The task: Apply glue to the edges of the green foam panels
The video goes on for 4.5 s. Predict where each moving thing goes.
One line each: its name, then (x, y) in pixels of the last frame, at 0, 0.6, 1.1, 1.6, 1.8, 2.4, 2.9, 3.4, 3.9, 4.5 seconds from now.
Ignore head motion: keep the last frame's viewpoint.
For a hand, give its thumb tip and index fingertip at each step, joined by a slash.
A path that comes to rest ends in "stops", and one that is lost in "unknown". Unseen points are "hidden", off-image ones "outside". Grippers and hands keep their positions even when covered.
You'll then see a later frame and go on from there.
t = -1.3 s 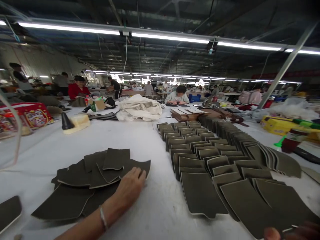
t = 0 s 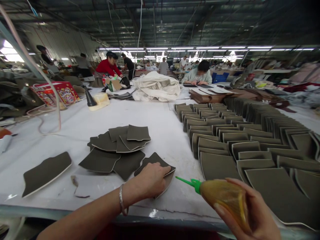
amber glue bottle with green nozzle: (222, 199) (206, 191) (211, 187) (209, 192) (212, 187) (210, 195) (202, 209) (201, 209) (201, 209) (212, 192)
left hand: (161, 179)/(170, 172) (163, 180)/(171, 171) (164, 181)/(171, 173) stops
right hand: (217, 197)/(226, 181) (201, 188)/(207, 174) (203, 188)/(211, 174) (204, 189)/(212, 176) (205, 188)/(214, 175) (203, 196)/(209, 183) (200, 204)/(204, 190) (198, 206)/(204, 192) (200, 204)/(204, 189) (205, 193)/(215, 179)

